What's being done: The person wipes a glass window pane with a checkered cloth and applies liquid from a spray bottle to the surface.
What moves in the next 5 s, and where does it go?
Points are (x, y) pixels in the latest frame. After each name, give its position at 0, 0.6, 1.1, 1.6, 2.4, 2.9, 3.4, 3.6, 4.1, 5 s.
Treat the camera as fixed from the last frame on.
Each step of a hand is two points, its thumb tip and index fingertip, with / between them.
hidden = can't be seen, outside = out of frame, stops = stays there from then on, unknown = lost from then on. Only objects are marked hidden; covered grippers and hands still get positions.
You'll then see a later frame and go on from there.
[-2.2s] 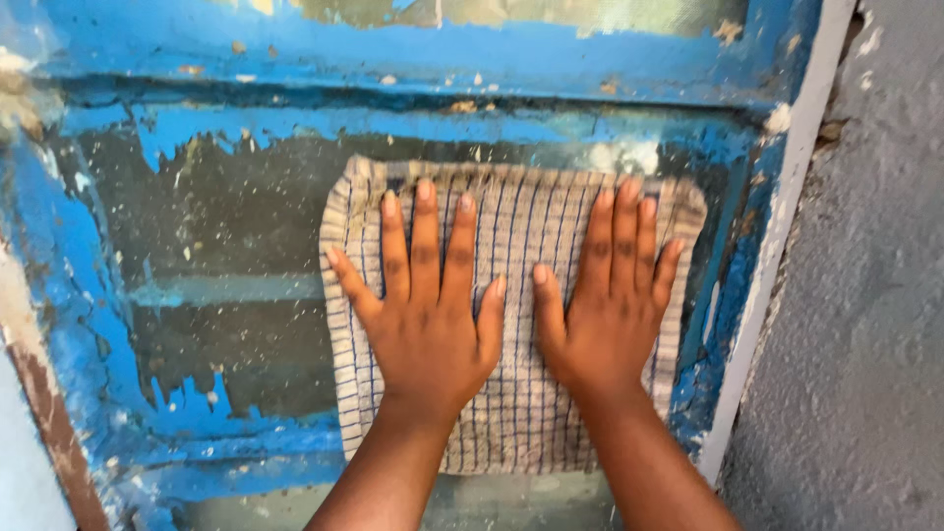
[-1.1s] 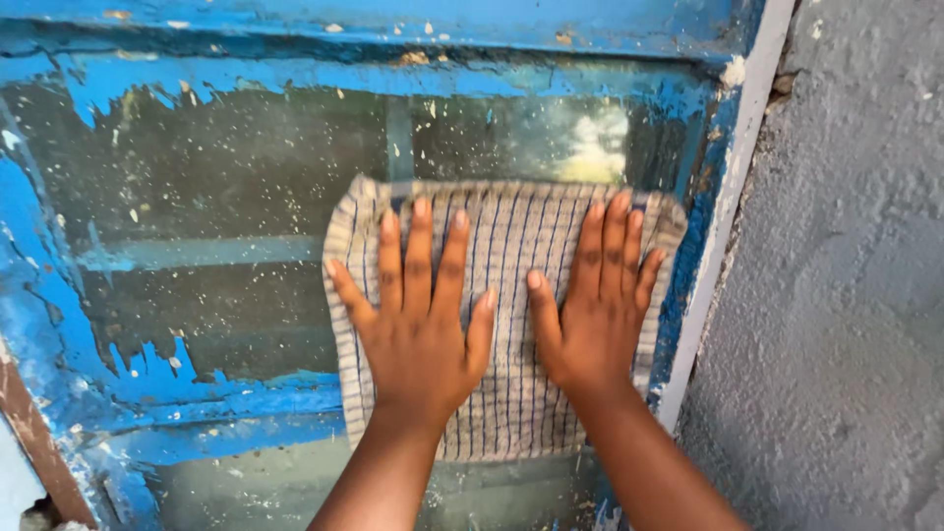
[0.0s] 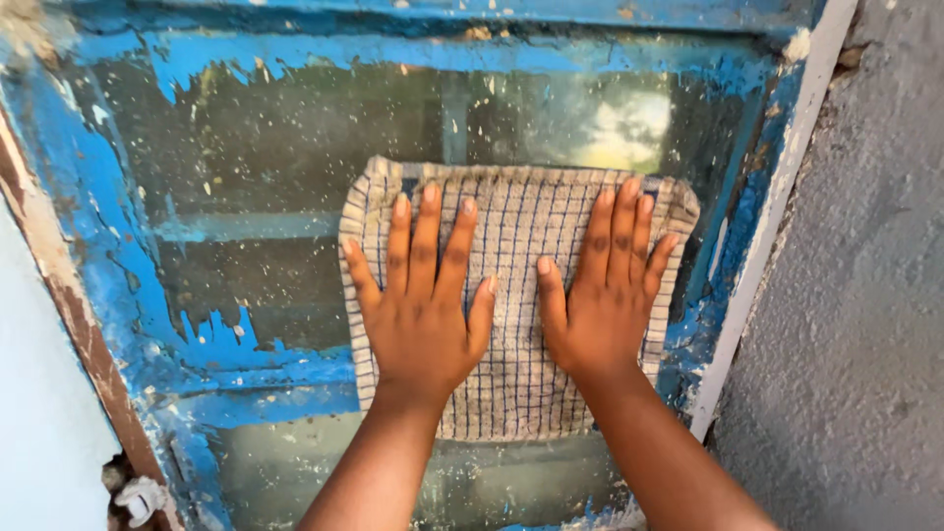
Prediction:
checkered cloth: (515, 299) (463, 205) (419, 314) (363, 200) (282, 256) (258, 230) (264, 260) (265, 266) (292, 283) (580, 250)
left hand: (490, 279)/(464, 209) (452, 186)/(394, 89) (399, 293)/(357, 223) (336, 177)/(281, 84) (254, 222)/(193, 140) (229, 193)/(159, 108) (239, 225)/(174, 149) (241, 228)/(177, 154) (273, 240)/(213, 165) (561, 231)/(536, 152)
right hand: (543, 259)/(610, 195) (494, 154)/(562, 79) (452, 269)/(509, 203) (395, 143)/(463, 63) (316, 198)/(374, 120) (292, 172)/(343, 90) (294, 217)/(344, 138) (295, 222)/(342, 144) (322, 247)/(346, 163) (607, 188)/(687, 117)

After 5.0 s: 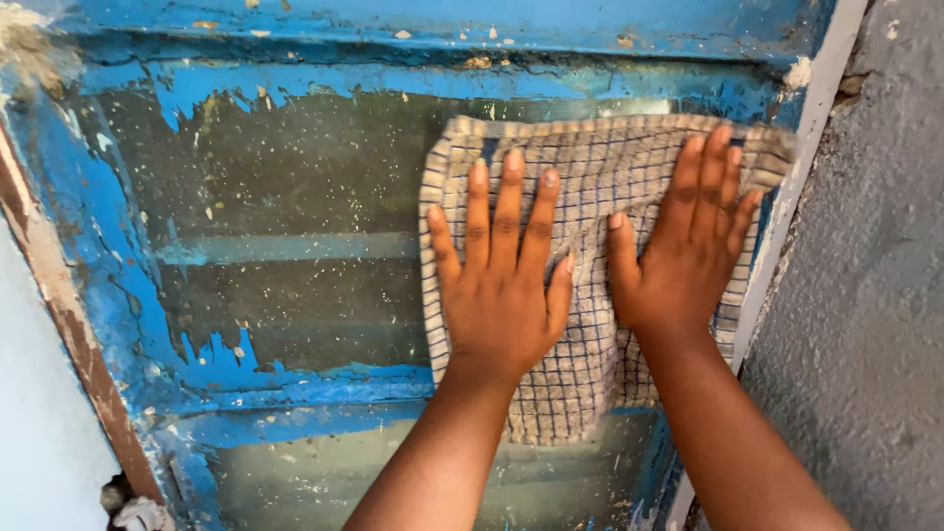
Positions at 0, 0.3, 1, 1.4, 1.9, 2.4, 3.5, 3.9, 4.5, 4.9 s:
checkered cloth: (590, 273) (559, 283) (274, 249) (285, 278) (480, 270) (573, 303) (292, 263) (271, 221) (254, 355) (263, 223)
left hand: (570, 254)/(546, 176) (536, 258)/(532, 180) (233, 213)/(169, 136) (240, 248)/(163, 183) (453, 239)/(412, 162) (539, 276)/(519, 203) (260, 218)/(184, 139) (236, 184)/(140, 94) (227, 300)/(146, 231) (222, 168)/(121, 84)
right hand: (617, 209)/(698, 140) (600, 224)/(690, 179) (301, 181)/(365, 104) (266, 230)/(271, 139) (495, 222)/(515, 152) (612, 260)/(684, 204) (312, 213)/(378, 138) (292, 172)/(356, 93) (270, 323)/(313, 248) (280, 180)/(321, 79)

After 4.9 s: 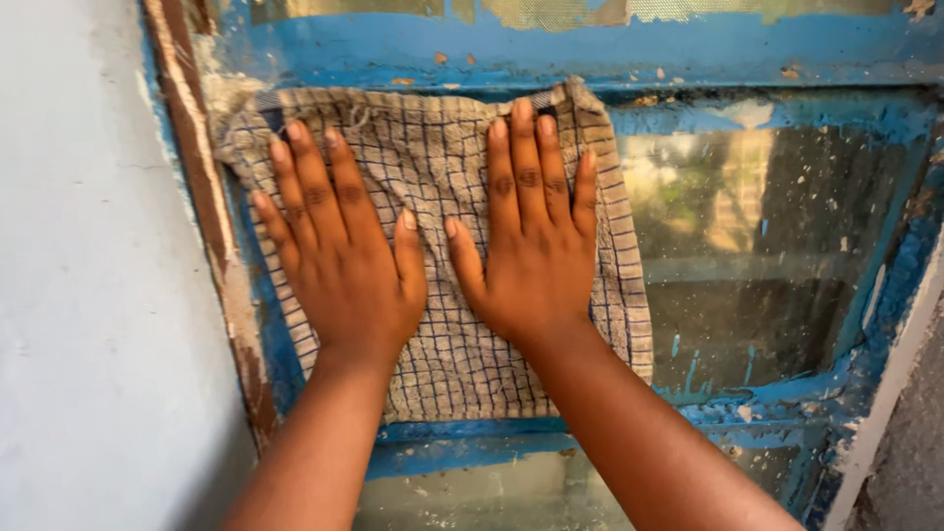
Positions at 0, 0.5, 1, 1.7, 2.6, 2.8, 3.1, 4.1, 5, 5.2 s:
checkered cloth: (440, 258) (523, 374) (615, 288) (610, 452) outside outside outside outside outside outside
left hand: (402, 208)/(328, 136) (492, 339)/(429, 281) (584, 251)/(520, 184) (586, 450)/(568, 384) outside outside outside outside outside outside
right hand: (455, 218)/(504, 123) (549, 334)/(597, 266) (645, 228)/(698, 156) (580, 442)/(631, 373) outside outside outside outside outside outside

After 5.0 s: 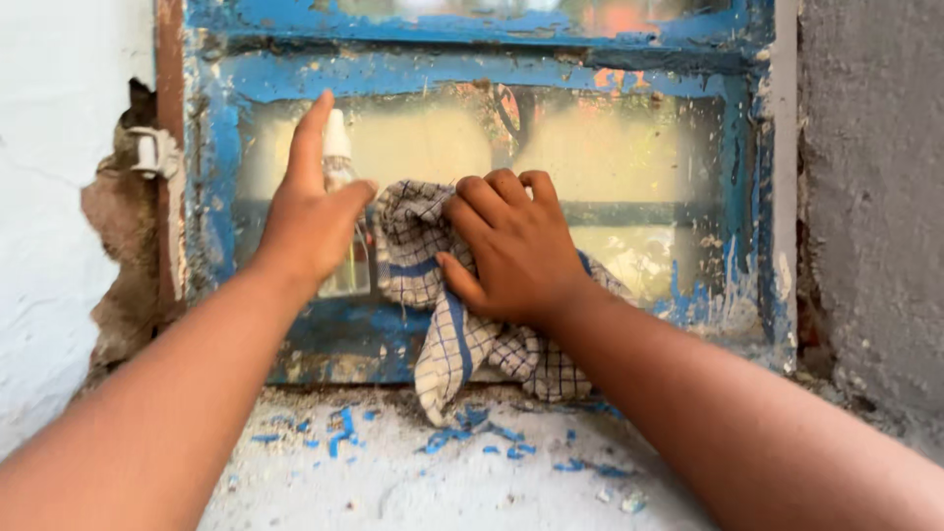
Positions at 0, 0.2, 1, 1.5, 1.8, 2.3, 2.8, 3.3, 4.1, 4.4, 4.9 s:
checkered cloth: (472, 295) (480, 298) (532, 247) (526, 240) (525, 247) (523, 255) (525, 257) (539, 250) (547, 226) (604, 211) (623, 212)
clear spray bottle with white nozzle: (341, 214) (303, 209) (268, 198) (228, 204) (236, 198) (241, 207) (282, 229) (270, 221) (355, 181) (425, 182) (435, 205)
left hand: (370, 185)/(324, 87) (335, 185)/(282, 86) (319, 161)/(247, 44) (267, 204)/(216, 105) (274, 204)/(222, 101) (291, 197)/(224, 90) (329, 226)/(286, 96) (318, 209)/(269, 103) (384, 180)/(324, 46) (437, 188)/(410, 80) (454, 217)/(442, 111)
right hand: (446, 261)/(454, 210) (434, 303)/(432, 201) (449, 271)/(453, 168) (443, 271)/(440, 181) (445, 267)/(440, 181) (446, 268)/(439, 182) (453, 273)/(443, 189) (463, 263)/(445, 186) (514, 205)/(474, 168) (580, 163)/(551, 117) (594, 156)/(576, 106)

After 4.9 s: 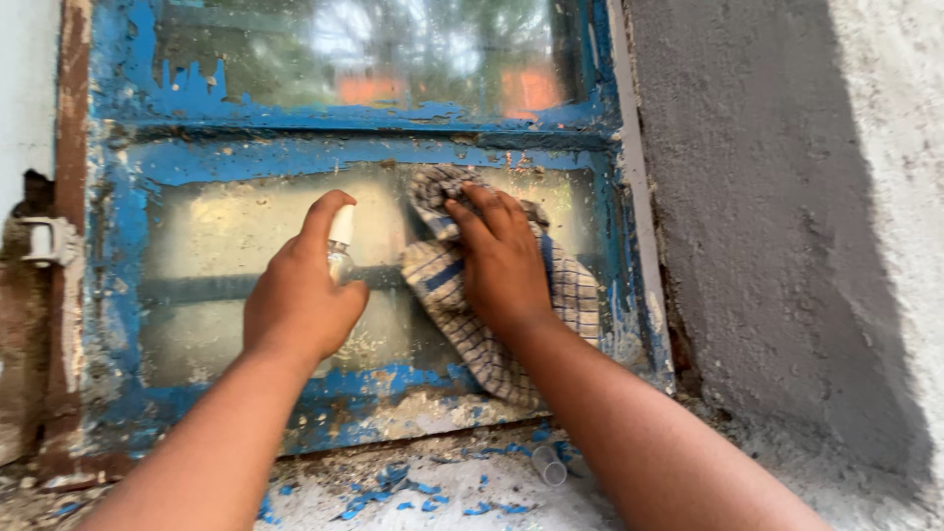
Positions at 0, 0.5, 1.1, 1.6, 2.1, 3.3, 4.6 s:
checkered cloth: (499, 283) (504, 283) (505, 284) (510, 286) (513, 287) (509, 318) (326, 193)
clear spray bottle with white nozzle: (333, 280) (257, 282) (252, 284) (210, 290) (263, 292) (260, 425) (260, 425)
left hand: (355, 294)/(342, 207) (283, 281)/(245, 199) (280, 288)/(234, 199) (236, 282)/(165, 206) (306, 286)/(248, 195) (302, 322)/(251, 268) (203, 130)/(200, 130)
right hand: (470, 241)/(451, 204) (473, 242)/(455, 207) (476, 246)/(454, 210) (471, 245)/(453, 210) (469, 247)/(453, 212) (500, 276)/(468, 237) (388, 152)/(388, 150)

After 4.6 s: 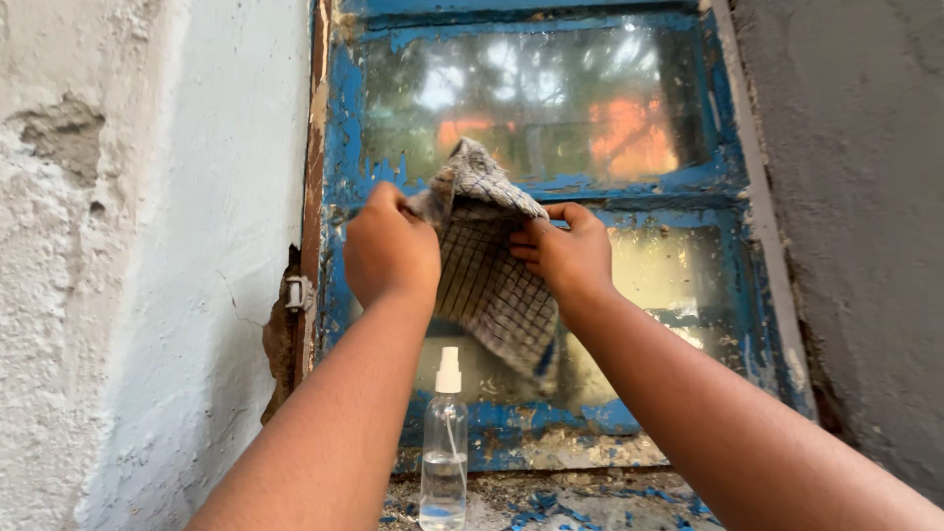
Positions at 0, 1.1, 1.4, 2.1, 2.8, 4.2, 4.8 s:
checkered cloth: (487, 258) (411, 313) (422, 307) (443, 305) (456, 314) (428, 329) (419, 292)
left hand: (407, 216)/(404, 215) (353, 305)/(376, 317) (349, 309)/(366, 304) (367, 325)/(338, 281) (439, 342)/(432, 280) (440, 331)/(407, 280) (422, 284)/(389, 237)
right hand: (534, 222)/(533, 219) (480, 316)/(461, 269) (433, 325)/(445, 270) (430, 323)/(444, 263) (438, 344)/(449, 282) (429, 360)/(431, 291) (414, 308)/(416, 248)

